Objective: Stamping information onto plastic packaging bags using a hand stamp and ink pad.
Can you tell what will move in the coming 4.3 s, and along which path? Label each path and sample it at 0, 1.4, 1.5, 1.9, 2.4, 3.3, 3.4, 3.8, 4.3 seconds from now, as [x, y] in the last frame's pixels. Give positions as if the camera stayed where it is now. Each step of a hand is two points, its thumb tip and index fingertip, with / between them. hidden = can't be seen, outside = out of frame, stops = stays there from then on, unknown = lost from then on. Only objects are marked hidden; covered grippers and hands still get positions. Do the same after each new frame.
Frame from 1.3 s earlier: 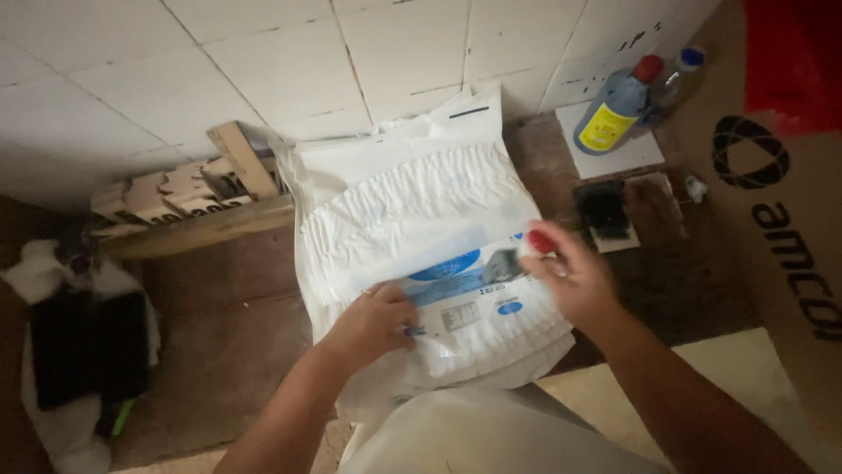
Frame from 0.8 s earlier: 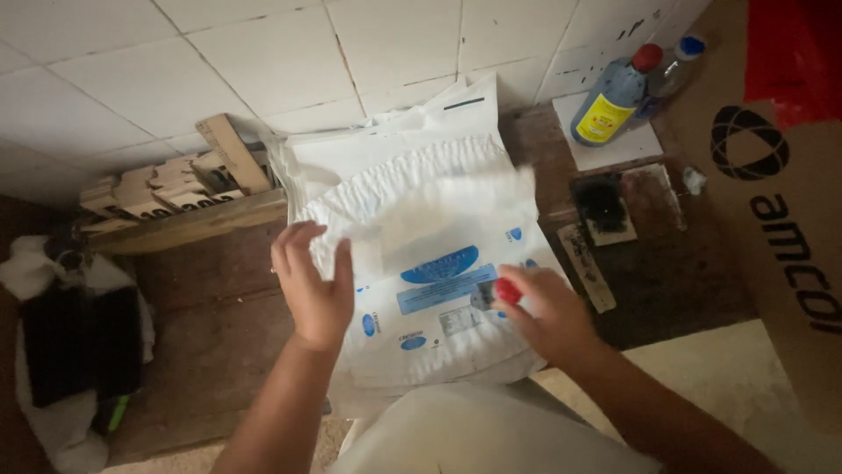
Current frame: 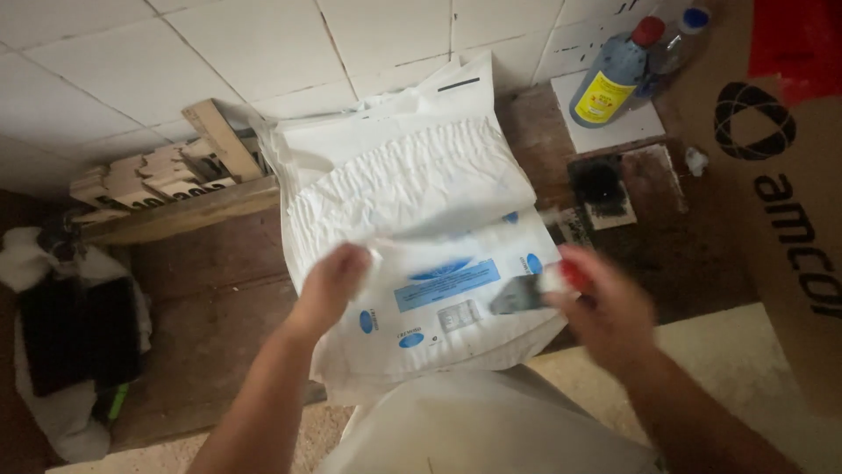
hand stamp with red knob: [542, 286] [617, 158] [616, 154] [499, 273] [533, 246] [546, 243] [577, 257] [478, 303] [585, 186]
white printed plastic bag: hidden hidden hidden hidden hidden [436, 292] [437, 292] [410, 217] [410, 204]
left hand: [353, 259]/[367, 270] [303, 248]/[273, 237] [361, 287]/[353, 263] [373, 339]/[392, 317] [378, 320]/[382, 317] [382, 334]/[385, 332] [374, 325]/[383, 323] [304, 249]/[271, 233] [369, 371]/[380, 344]
right hand: [549, 298]/[561, 253] [616, 161]/[639, 127] [617, 158]/[637, 124] [499, 281]/[505, 247] [550, 254]/[564, 208] [564, 251]/[574, 207] [588, 262]/[603, 216] [479, 317]/[479, 289] [597, 193]/[617, 155]

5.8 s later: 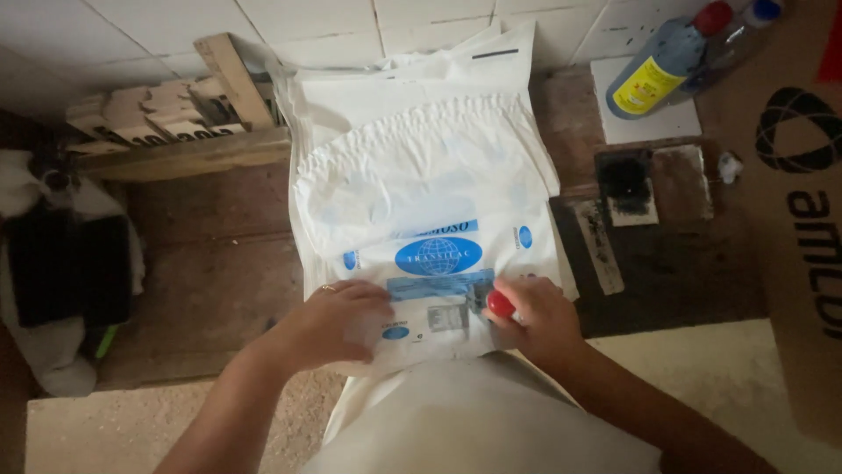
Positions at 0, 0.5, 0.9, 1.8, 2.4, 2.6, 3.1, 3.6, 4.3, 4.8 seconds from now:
hand stamp with red knob: [491, 299] [643, 259] [541, 295] [514, 214] [512, 217] [484, 257] [586, 193] [654, 157] [689, 179] [477, 242]
white printed plastic bag: [441, 279] [439, 280] [422, 185] hidden hidden hidden hidden hidden hidden hidden
left hand: [367, 357]/[393, 313] [369, 310]/[380, 301] [310, 203]/[286, 196] [448, 300]/[447, 252] [465, 321]/[481, 293] [467, 326]/[480, 293] [465, 323]/[483, 292] [415, 357]/[425, 298] [377, 256]/[376, 270] [410, 301]/[420, 278]
right hand: [488, 313]/[493, 284] [669, 267]/[693, 231] [539, 315]/[561, 266] [542, 189]/[532, 179] [522, 211]/[532, 177] [477, 272]/[484, 234] [597, 200]/[625, 158] [656, 164]/[682, 125] [716, 181]/[749, 143] [473, 250]/[480, 219]

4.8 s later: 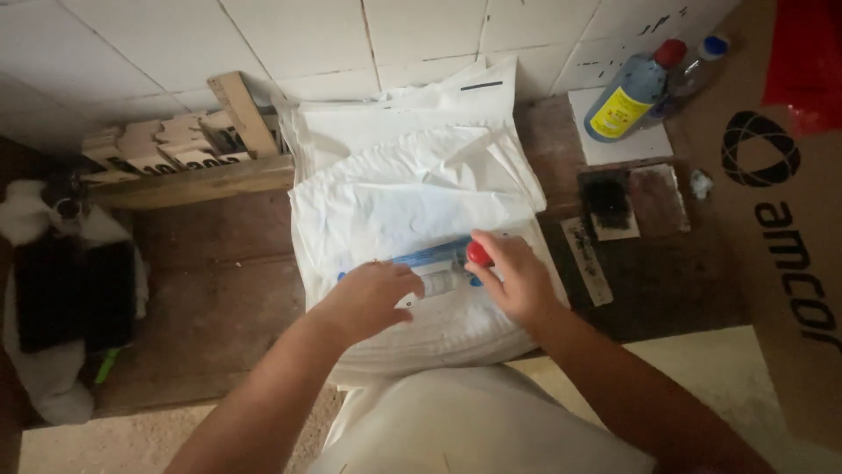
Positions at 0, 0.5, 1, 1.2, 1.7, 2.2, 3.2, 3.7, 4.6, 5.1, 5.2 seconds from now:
hand stamp with red knob: [472, 257] [530, 237] [472, 251] [518, 227] [496, 278] [531, 218] [629, 166] [470, 294] [478, 293] [582, 210] [630, 181]
white printed plastic bag: [438, 290] [429, 255] hidden hidden hidden hidden hidden hidden hidden hidden hidden
white printed plastic bag: hidden hidden [435, 282] [438, 279] [432, 244] hidden hidden hidden hidden hidden hidden
white printed plastic bag: hidden hidden hidden hidden hidden [434, 282] [436, 261] hidden hidden hidden hidden
white printed plastic bag: hidden hidden hidden hidden hidden hidden hidden [428, 293] [424, 222] hidden hidden
left hand: [411, 317]/[419, 295] [394, 277]/[395, 278] [418, 295]/[423, 274] [411, 323]/[405, 304] [391, 259]/[394, 266] [400, 332]/[416, 305] [371, 283]/[362, 298] [374, 242]/[388, 231] [342, 230]/[346, 223] [383, 352]/[388, 327] [386, 340]/[384, 331]
right hand: [469, 265]/[474, 235] [543, 247]/[560, 197] [468, 256]/[476, 220] [525, 230]/[540, 195] [493, 297]/[506, 257] [535, 225]/[549, 189] [634, 168]/[651, 141] [468, 309]/[472, 279] [472, 308]/[482, 279] [592, 215]/[613, 179] [639, 186]/[669, 152]

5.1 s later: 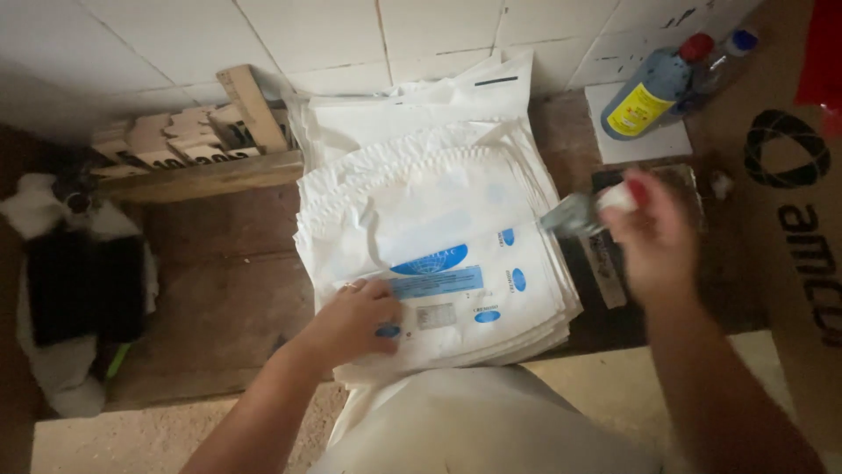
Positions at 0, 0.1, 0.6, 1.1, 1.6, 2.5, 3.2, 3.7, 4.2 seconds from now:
hand stamp with red knob: [596, 208] [648, 179] [642, 170] [617, 195] [487, 269] [482, 273] [505, 297] [564, 228] [659, 174]
white printed plastic bag: [441, 290] [439, 290] [442, 247] [433, 203] hidden hidden hidden hidden hidden
white printed plastic bag: hidden hidden hidden hidden hidden [440, 287] [439, 218] hidden hidden
left hand: [389, 349]/[395, 324] [393, 337]/[391, 328] [376, 259]/[370, 267] [340, 231]/[333, 219] [376, 338]/[388, 310] [406, 317]/[418, 294] [354, 235]/[355, 229] [386, 354]/[404, 318] [385, 328]/[386, 326]
right hand: [606, 214]/[630, 177] [657, 184]/[690, 149] [644, 172]/[664, 139] [635, 198]/[656, 160] [483, 289]/[490, 252] [482, 287]/[486, 254] [503, 313]/[513, 280] [571, 237]/[591, 198] [666, 178]/[690, 145]

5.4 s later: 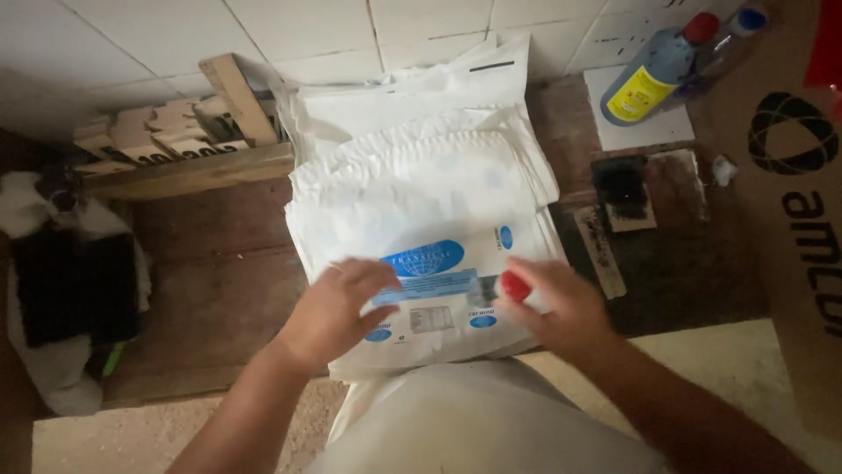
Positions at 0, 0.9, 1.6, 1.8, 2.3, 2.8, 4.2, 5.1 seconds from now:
hand stamp with red knob: [500, 287] [594, 281] [485, 286] [481, 270] [676, 155] [649, 155] [555, 265] [671, 150]
white printed plastic bag: [432, 290] [437, 287] [423, 198] hidden hidden hidden hidden hidden
white printed plastic bag: hidden hidden [438, 287] [438, 287] [446, 284] [432, 194] hidden hidden
white printed plastic bag: hidden hidden hidden hidden hidden [441, 285] [433, 233] hidden
left hand: [394, 306]/[403, 280] [376, 293]/[380, 291] [310, 203]/[294, 191] [418, 323]/[430, 292] [402, 304]/[397, 310] [384, 254]/[376, 233] [349, 253]/[354, 253] [393, 323]/[392, 322]
right hand: [500, 304]/[507, 269] [612, 293]/[631, 248] [486, 293]/[492, 272] [480, 277]/[486, 251] [683, 160]/[717, 121] [652, 159]/[670, 123] [562, 284]/[582, 235] [677, 154]/[707, 114]

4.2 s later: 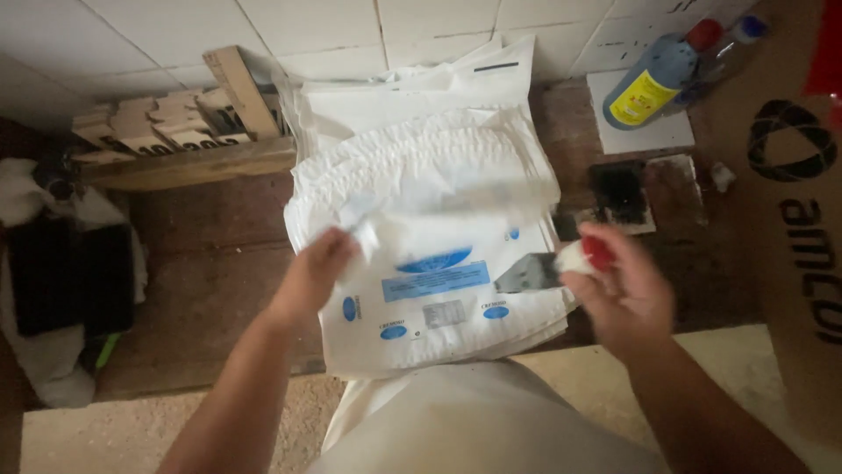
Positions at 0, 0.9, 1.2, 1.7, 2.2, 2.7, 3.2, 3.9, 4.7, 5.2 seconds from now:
hand stamp with red knob: [555, 265] [672, 154] [645, 166] [682, 143] [488, 295] [588, 288] [499, 264] [658, 170] [633, 180] [495, 281]
white printed plastic bag: [438, 292] [442, 292] [439, 215] [427, 198] hidden hidden hidden hidden hidden hidden
white printed plastic bag: hidden hidden [441, 295] [441, 295] [441, 295] [439, 268] [428, 196] hidden hidden hidden
white printed plastic bag: hidden hidden hidden hidden hidden [443, 311] [443, 311] [442, 261] [426, 204] [426, 204]
left hand: [349, 248]/[354, 249] [392, 320]/[391, 319] [334, 217]/[339, 219] [391, 352]/[403, 315] [390, 336]/[400, 311] [372, 281]/[381, 285] [402, 341]/[421, 309] [379, 279]/[378, 292] [387, 359]/[406, 326] [379, 361]/[396, 332]
right hand: [562, 284]/[583, 236] [678, 158]/[708, 119] [649, 173]/[673, 136] [690, 140]/[719, 111] [487, 306]/[490, 278] [599, 296]/[618, 242] [493, 272]/[501, 232] [665, 176]/[686, 139] [652, 179]/[672, 144] [494, 291]/[500, 256]

